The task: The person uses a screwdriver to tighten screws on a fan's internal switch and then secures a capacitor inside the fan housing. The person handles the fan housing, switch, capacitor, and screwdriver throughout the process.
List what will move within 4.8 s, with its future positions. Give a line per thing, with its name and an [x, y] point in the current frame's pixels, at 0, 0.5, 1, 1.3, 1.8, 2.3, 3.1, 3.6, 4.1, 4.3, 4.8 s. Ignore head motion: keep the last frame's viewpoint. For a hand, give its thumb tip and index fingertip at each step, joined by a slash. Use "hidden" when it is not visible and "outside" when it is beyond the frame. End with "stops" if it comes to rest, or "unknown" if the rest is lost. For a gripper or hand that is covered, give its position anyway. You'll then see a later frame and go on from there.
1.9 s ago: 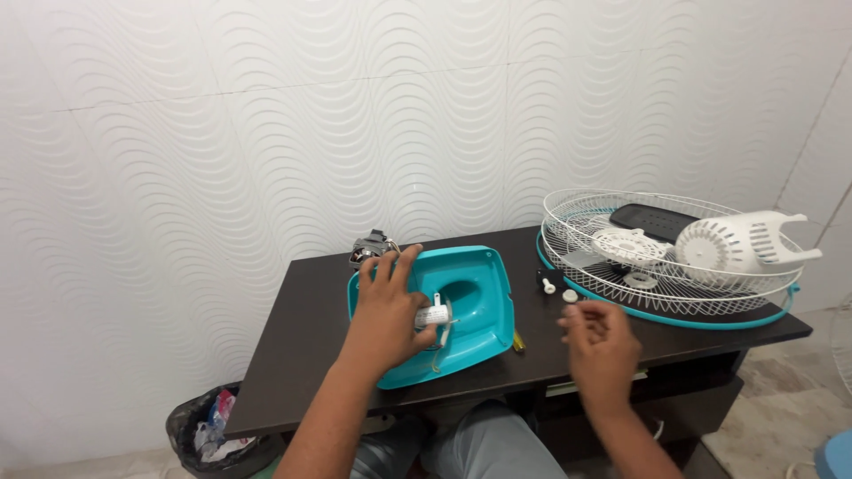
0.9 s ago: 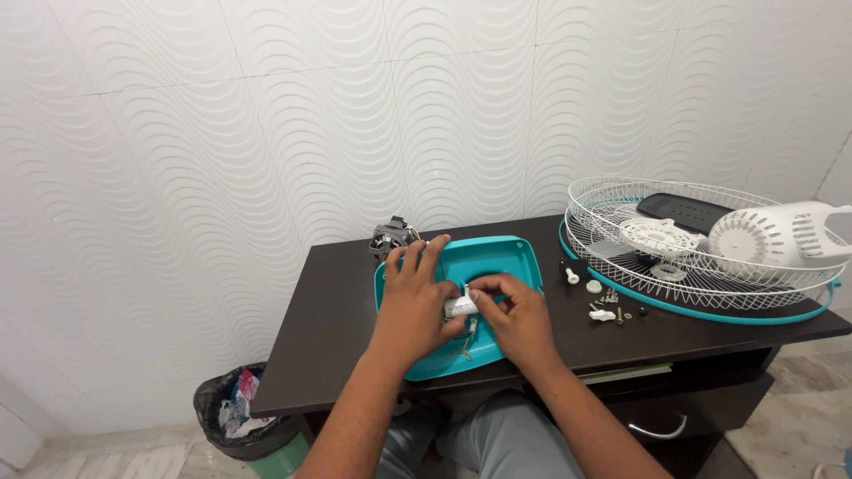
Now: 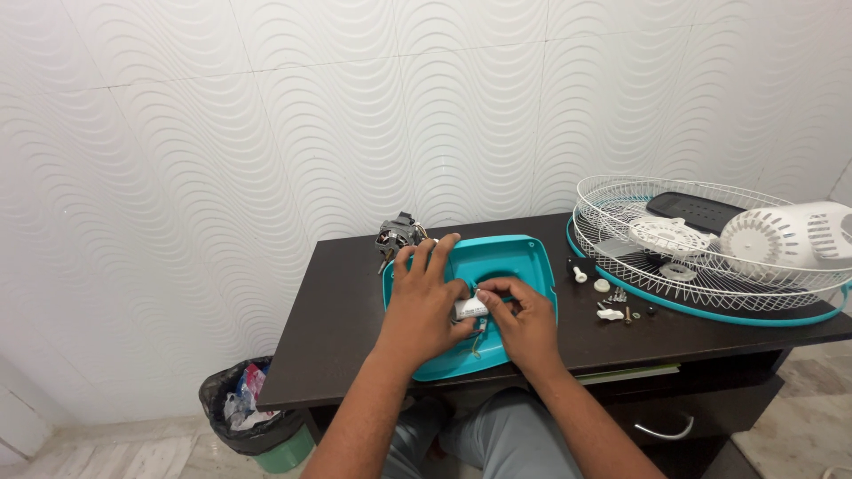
yellow-handled screwdriver: hidden hidden hidden hidden hidden hidden hidden [594, 292] [515, 316] [513, 316] [508, 319]
right hand: [481, 294]/[480, 288] [477, 292]/[478, 288] [479, 292]/[481, 289] [479, 292]/[482, 288] [479, 290]/[480, 286] [478, 291]/[482, 280] [544, 345]/[544, 322] [597, 291]/[603, 286] [512, 325]/[518, 303] [511, 327]/[517, 304] [504, 330]/[504, 306]

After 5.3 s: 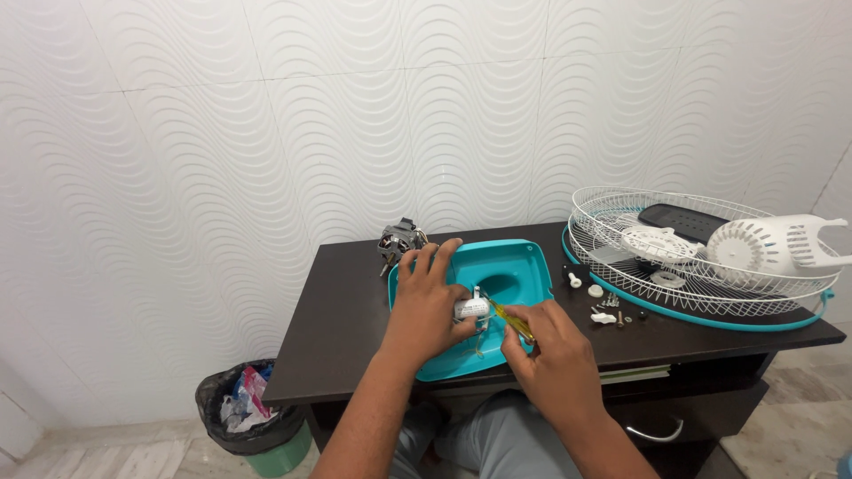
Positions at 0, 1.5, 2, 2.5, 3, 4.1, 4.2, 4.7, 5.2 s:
yellow-handled screwdriver: [509, 318] [501, 305] [500, 302] stops
right hand: [505, 332]/[509, 308] [499, 310]/[520, 302] [505, 311]/[523, 303] [502, 311]/[519, 306] [498, 308]/[519, 312] [507, 319]/[507, 304] [499, 313]/[509, 306] [516, 324]/[504, 300] [507, 314]/[507, 296]

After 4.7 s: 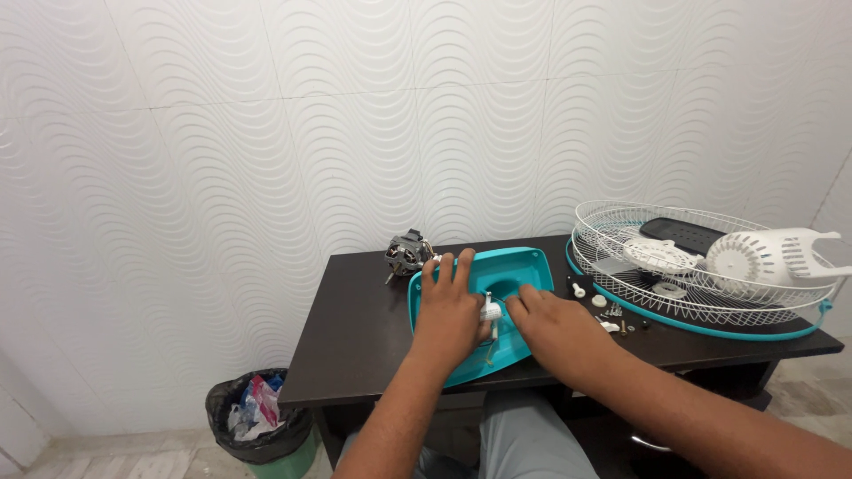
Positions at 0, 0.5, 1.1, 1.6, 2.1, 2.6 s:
right hand: [528, 330]/[517, 306] [519, 321]/[519, 303] [512, 309]/[517, 302] [510, 301]/[510, 308] [525, 331]/[514, 302] [504, 302]/[502, 307]

